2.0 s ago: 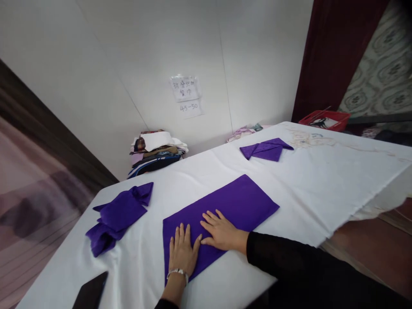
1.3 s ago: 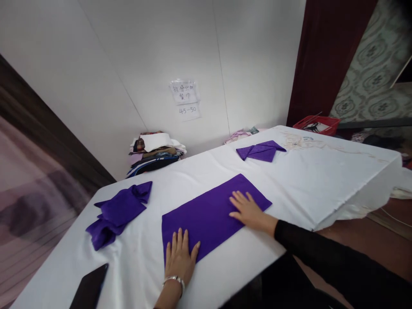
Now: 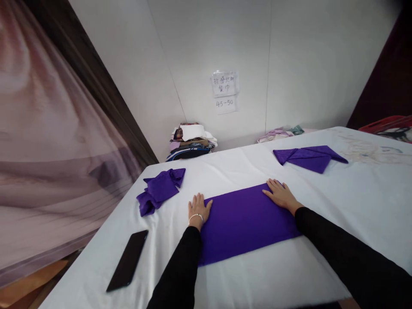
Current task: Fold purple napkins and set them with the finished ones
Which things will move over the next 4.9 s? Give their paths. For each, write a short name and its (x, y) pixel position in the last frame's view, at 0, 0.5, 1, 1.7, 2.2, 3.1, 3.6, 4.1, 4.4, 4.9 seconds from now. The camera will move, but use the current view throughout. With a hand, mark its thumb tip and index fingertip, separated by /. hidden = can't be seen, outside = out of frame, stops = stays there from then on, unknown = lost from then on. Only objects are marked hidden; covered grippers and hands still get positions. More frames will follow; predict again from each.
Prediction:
left hand: (212, 201)/(202, 195) (200, 204)/(193, 199) (200, 204)/(193, 199) (216, 233)/(205, 220) (211, 232)/(201, 219) (213, 236)/(203, 223) unknown
right hand: (264, 191)/(266, 182) (206, 222)/(207, 206) (270, 191)/(273, 182) (259, 205)/(263, 193) (247, 228)/(246, 209) (281, 219)/(280, 204) (249, 229)/(247, 211) (256, 214)/(256, 200) (226, 219)/(224, 203) (262, 194)/(265, 185)

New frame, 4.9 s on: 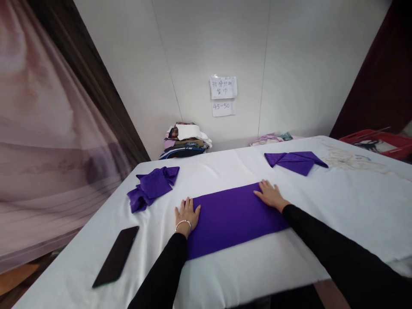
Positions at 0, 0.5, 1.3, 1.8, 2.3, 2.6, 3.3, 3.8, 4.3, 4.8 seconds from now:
purple cloth napkin: (234, 216) (234, 216) (237, 217) (228, 204) stops
left hand: (199, 205)/(192, 199) (194, 220)/(188, 211) (192, 203)/(191, 203) (202, 201)/(197, 192) (192, 219)/(186, 209) (214, 219)/(207, 207) (200, 215)/(193, 207) (198, 201)/(193, 195) (213, 195)/(208, 189) (195, 192)/(188, 188)
right hand: (253, 193)/(256, 185) (258, 214)/(257, 200) (258, 190)/(253, 186) (232, 197)/(229, 187) (262, 204)/(261, 193) (256, 206)/(257, 193) (257, 203)/(257, 192) (239, 192)/(241, 183) (224, 194)/(225, 184) (249, 180)/(254, 174)

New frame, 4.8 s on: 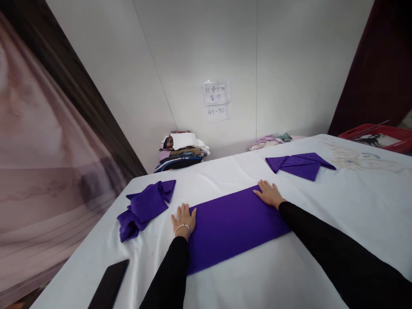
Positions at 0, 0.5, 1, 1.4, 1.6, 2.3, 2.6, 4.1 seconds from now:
purple cloth napkin: (232, 226) (232, 226) (232, 226) (232, 226) (232, 226) (232, 226) (232, 226) (258, 217)
left hand: (194, 209)/(186, 205) (202, 235)/(194, 224) (220, 238)/(213, 224) (189, 246)/(188, 234) (188, 247)/(184, 233) (185, 240)/(181, 228) (221, 223)/(213, 214) (262, 193)/(255, 191)

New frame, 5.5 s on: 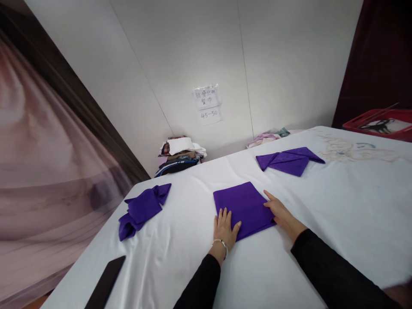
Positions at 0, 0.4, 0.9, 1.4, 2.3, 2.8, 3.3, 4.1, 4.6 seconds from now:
purple cloth napkin: (243, 209) (244, 208) (242, 210) (242, 210) (240, 211) (240, 210) (238, 228) stops
left hand: (239, 222)/(230, 212) (239, 221)/(232, 210) (232, 212)/(224, 204) (235, 229)/(232, 217) (225, 238)/(230, 241) (222, 242)/(229, 239) (205, 259)/(215, 255) (232, 253)/(225, 234) (233, 255)/(225, 234)
right hand: (263, 206)/(264, 192) (264, 204)/(265, 190) (249, 216)/(245, 202) (278, 203)/(274, 197) (274, 221)/(266, 221) (274, 222)/(269, 224) unknown

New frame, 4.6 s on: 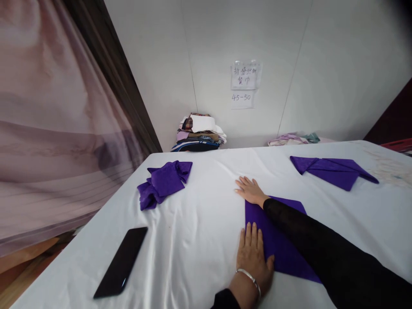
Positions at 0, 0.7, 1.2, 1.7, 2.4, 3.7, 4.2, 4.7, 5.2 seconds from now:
left hand: (275, 256)/(260, 230) (275, 256)/(261, 229) (274, 255)/(260, 229) (263, 207)/(257, 196) (261, 214)/(255, 201) (234, 249)/(242, 242) (264, 266)/(248, 239) (258, 263)/(245, 236) (251, 258)/(245, 237)
right hand: (236, 191)/(236, 181) (230, 201)/(228, 190) (239, 183)/(239, 177) (264, 207)/(266, 193) (316, 211)/(308, 200) (324, 292)/(308, 281) (236, 245)/(230, 225) (230, 217)/(225, 201) (235, 187)/(234, 178)

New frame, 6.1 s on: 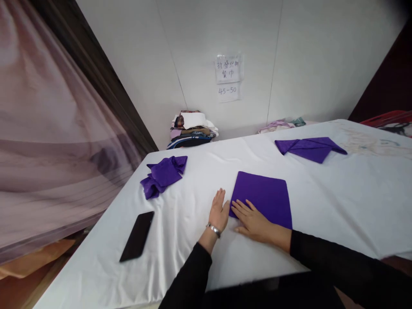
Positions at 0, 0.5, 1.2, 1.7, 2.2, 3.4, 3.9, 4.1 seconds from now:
left hand: (228, 202)/(226, 190) (251, 197)/(244, 188) (257, 202)/(249, 188) (264, 216)/(261, 199) (253, 220)/(240, 203) (252, 219)/(240, 202) (250, 222)/(257, 219) (236, 210)/(242, 212)
right hand: (235, 231)/(231, 208) (242, 238)/(237, 211) unknown

